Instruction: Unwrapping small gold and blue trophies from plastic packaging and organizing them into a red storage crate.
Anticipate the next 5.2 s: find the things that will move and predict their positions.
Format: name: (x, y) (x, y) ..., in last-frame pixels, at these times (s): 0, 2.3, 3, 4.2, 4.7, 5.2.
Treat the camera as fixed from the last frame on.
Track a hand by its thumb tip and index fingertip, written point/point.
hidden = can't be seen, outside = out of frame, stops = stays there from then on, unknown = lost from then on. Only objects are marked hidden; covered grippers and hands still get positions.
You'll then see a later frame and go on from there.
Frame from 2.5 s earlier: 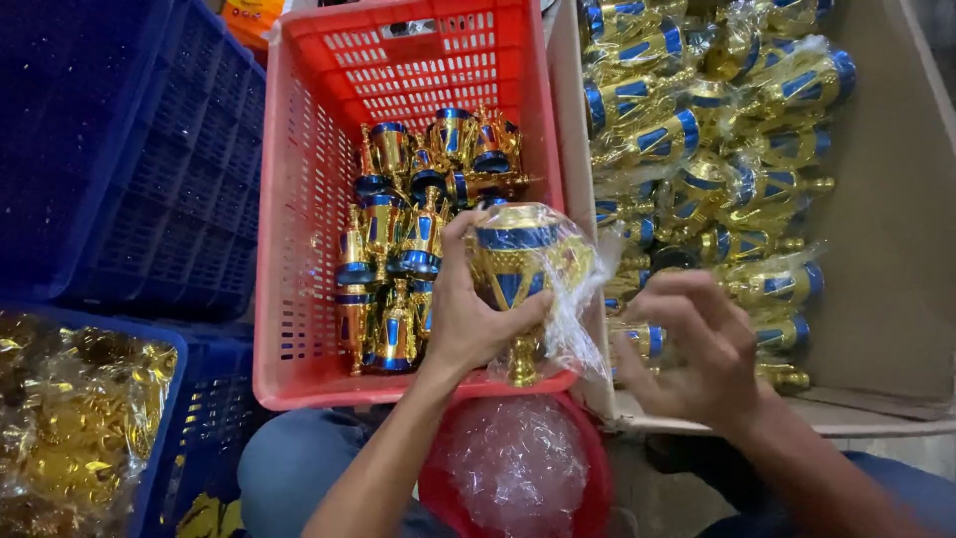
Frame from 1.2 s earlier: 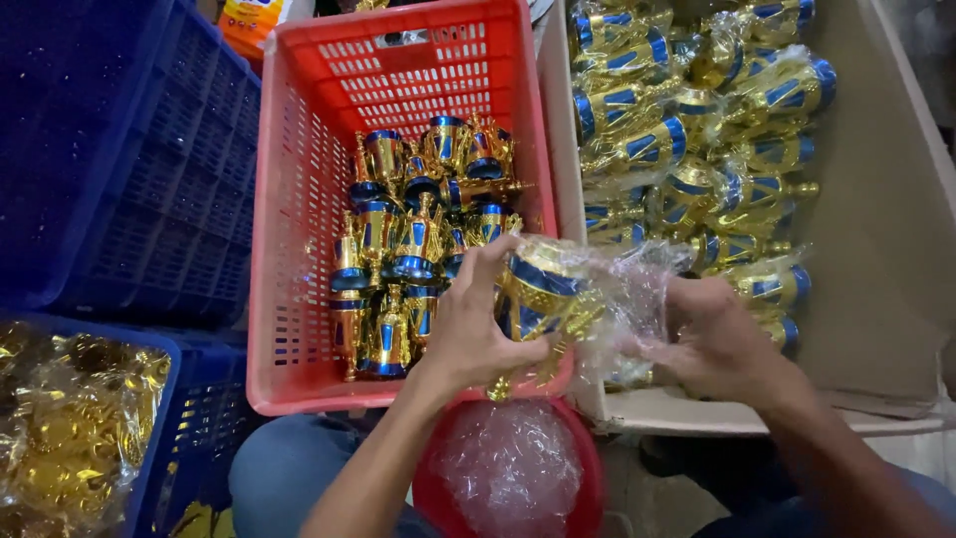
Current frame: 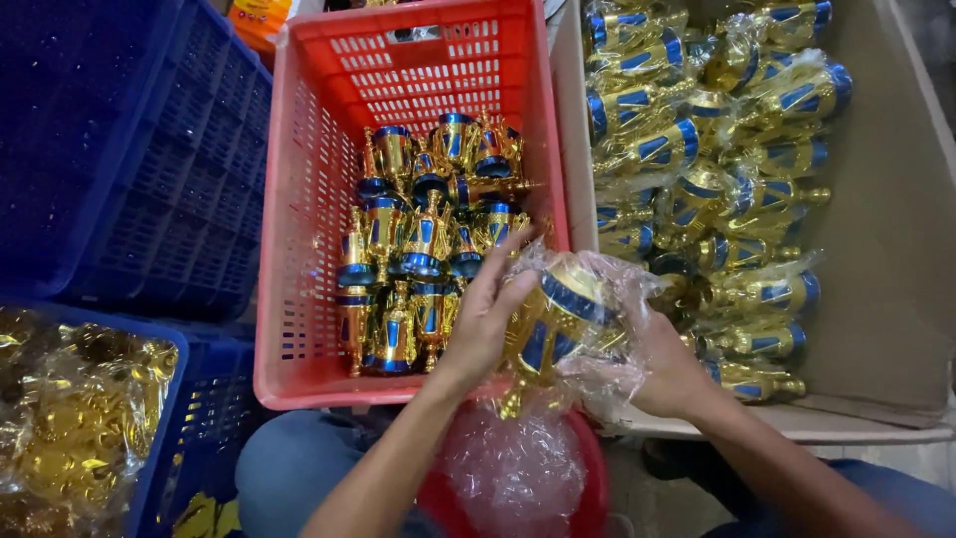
gold and blue trophy: (556, 323) (669, 197) (475, 232) (505, 226) stops
clear plastic wrapper: (605, 329) (508, 447) (519, 464) (509, 456) (512, 455) hidden
left hand: (535, 270)/(527, 226) (540, 487)/(546, 468) (553, 509)/(551, 474) (572, 532)/(574, 480) outside/(561, 454) (554, 467)/(560, 436)
right hand: (559, 369)/(577, 282) (701, 227)/(684, 204) (445, 222)/(472, 189) unknown

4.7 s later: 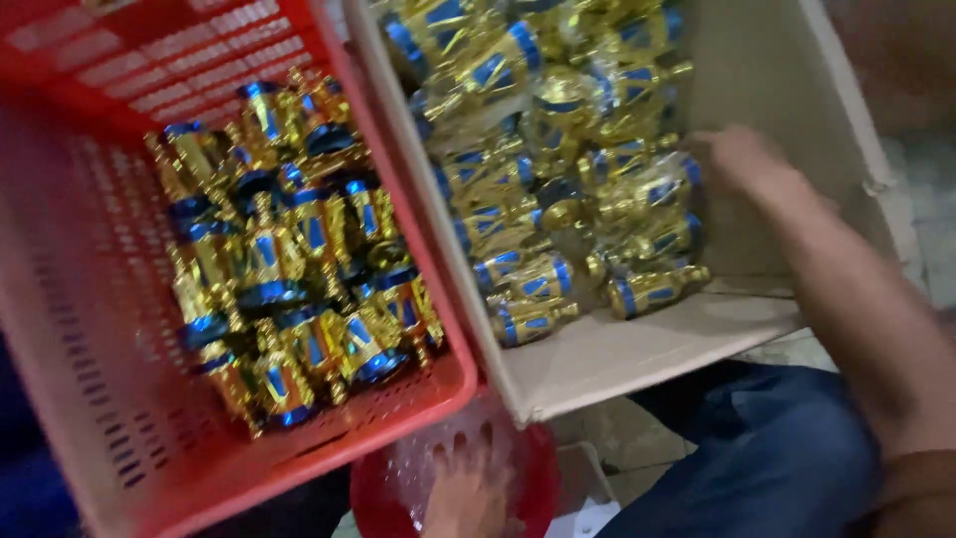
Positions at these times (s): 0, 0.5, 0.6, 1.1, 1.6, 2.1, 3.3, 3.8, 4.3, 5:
gold and blue trophy: (654, 191) (654, 191) (653, 191) (618, 212) (403, 376) (400, 368) (418, 392) (398, 386) (382, 384) (364, 457)
clear plastic wrapper: (654, 188) (654, 188) (657, 189) (621, 193) (413, 372) (411, 363) (426, 394) (403, 384) (409, 395) (385, 449)
left hand: (518, 531)/(503, 435) (500, 451)/(498, 418) (495, 463)/(503, 440) (552, 435)/(529, 403) (467, 409)/(438, 383) (457, 403)/(445, 376) (455, 426)/(446, 395) (358, 361)/(355, 343) (402, 397)/(409, 392) (358, 446)/(346, 435)
right hand: (709, 168)/(682, 152) (681, 166)/(659, 166) (671, 167)/(660, 171) (669, 183)/(685, 203) (483, 358)/(483, 362) (473, 375)/(470, 376) (484, 427)/(490, 428) (494, 407)/(505, 412) (461, 407)/(441, 350) (481, 367)/(493, 390)

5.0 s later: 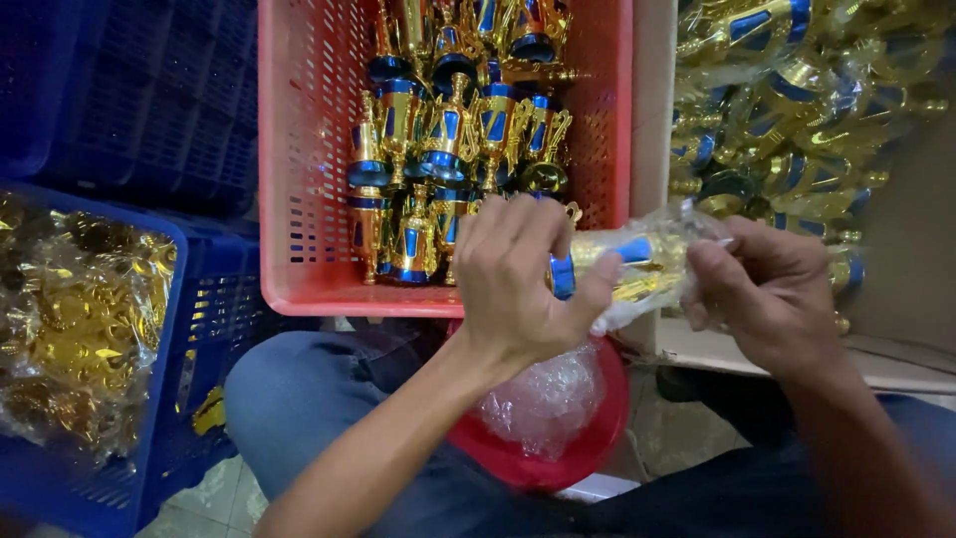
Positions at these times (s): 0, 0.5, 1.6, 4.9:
gold and blue trophy: (620, 266) (612, 245) (522, 238) (760, 131)
clear plastic wrapper: (642, 266) (628, 246) (589, 226) (526, 357)
left hand: (616, 256)/(562, 264) (532, 209)/(532, 225) (677, 260)/(681, 253) (578, 411)/(577, 376)
right hand: (701, 259)/(689, 289) (696, 247)/(702, 255) (579, 279)/(573, 241) (804, 139)/(811, 124)

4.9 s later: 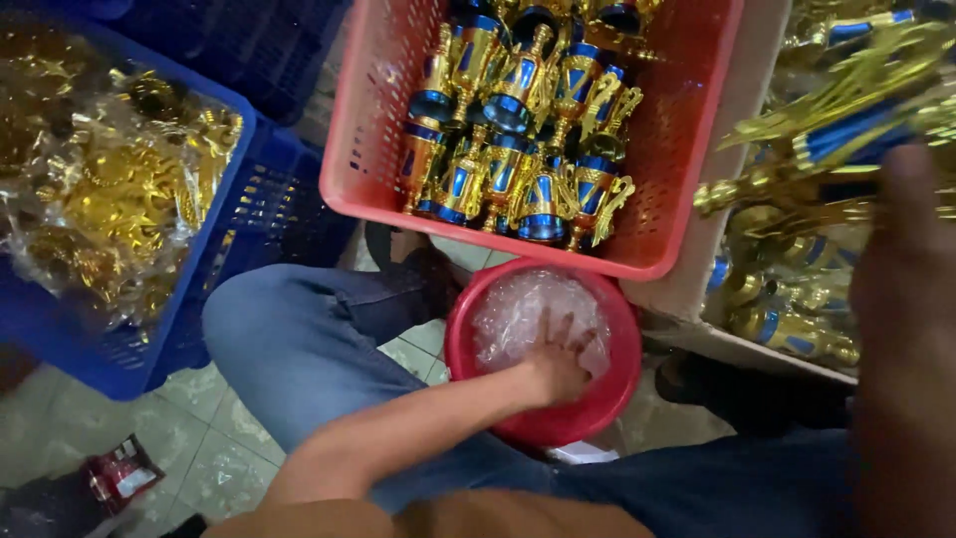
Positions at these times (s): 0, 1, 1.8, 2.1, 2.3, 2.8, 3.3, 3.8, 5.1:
gold and blue trophy: (851, 142) (660, 231) (680, 85) (628, 80) (615, 83) (611, 99) (633, 85) stops
gold and blue trophy: (831, 292) (831, 292) (831, 292) (831, 292) (831, 292) (831, 292) (831, 292) (831, 292) (762, 191)
clear plastic wrapper: (545, 326) (504, 339) hidden hidden hidden hidden hidden hidden hidden
clear plastic wrapper: (831, 289) (831, 289) (831, 289) (831, 289) (831, 289) (831, 289) (831, 289) (831, 289) (765, 201)
left hand: (588, 385)/(590, 355) (645, 337)/(634, 205) (615, 108)/(609, 43) (613, 108)/(606, 37) (602, 103)/(601, 34) (607, 94)/(598, 43) (608, 70)/(604, 27) (571, 174)/(589, 122) (813, 181)/(826, 151)
right hand: (905, 151)/(907, 144) (671, 387)/(764, 197) (660, 186)/(680, 35) (621, 149)/(623, 30) (612, 141)/(612, 40) (612, 158)/(613, 68) (764, 41)/outside (880, 299)/(856, 278) (821, 227)/(831, 198)

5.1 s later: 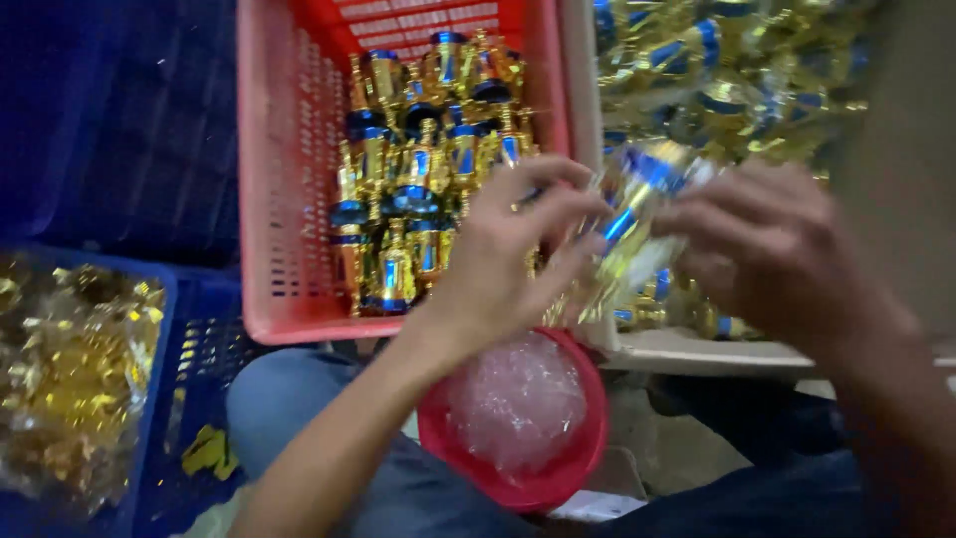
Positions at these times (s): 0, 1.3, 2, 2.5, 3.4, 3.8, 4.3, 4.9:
gold and blue trophy: (627, 224) (588, 257) (623, 245) (631, 243) (532, 193) (519, 205) (478, 194) (524, 202)
clear plastic wrapper: (635, 232) (598, 246) (646, 250) (647, 201) (550, 162) (534, 175) (534, 212) (580, 210)
left hand: (602, 240)/(603, 212) (551, 247)/(556, 247) (591, 240)/(584, 243) (556, 209)/(562, 215) (485, 143)/(501, 160) (486, 158)/(485, 187) (518, 203)/(512, 213) (615, 269)/(591, 278)
right hand: (668, 253)/(657, 230) (630, 213)/(630, 190) (645, 208)/(640, 199) (634, 247)/(634, 221) (577, 210)/(547, 188) (502, 246)/(517, 236) (505, 262)/(514, 264) (541, 288)/(550, 261)

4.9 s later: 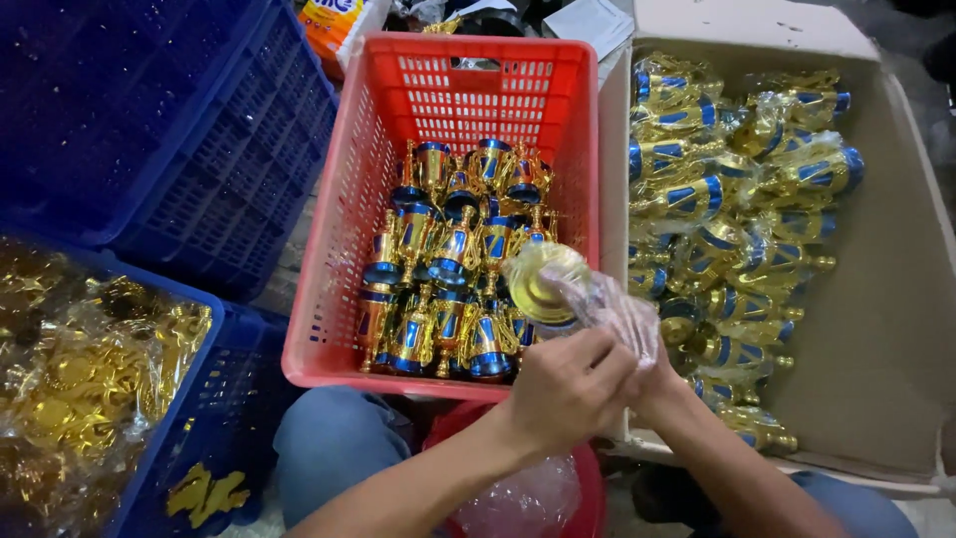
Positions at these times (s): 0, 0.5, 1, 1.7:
gold and blue trophy: (550, 291) (557, 317) (544, 335) (551, 325)
clear plastic wrapper: (597, 306) (622, 328) (606, 339) (596, 319)
left hand: (649, 363)/(625, 367) (538, 273)/(548, 245) (511, 242)/(521, 251) (492, 240)/(501, 256)
right hand: (559, 371)/(571, 347) (561, 346)/(568, 314) (548, 355)/(561, 306) (534, 378)/(585, 285)

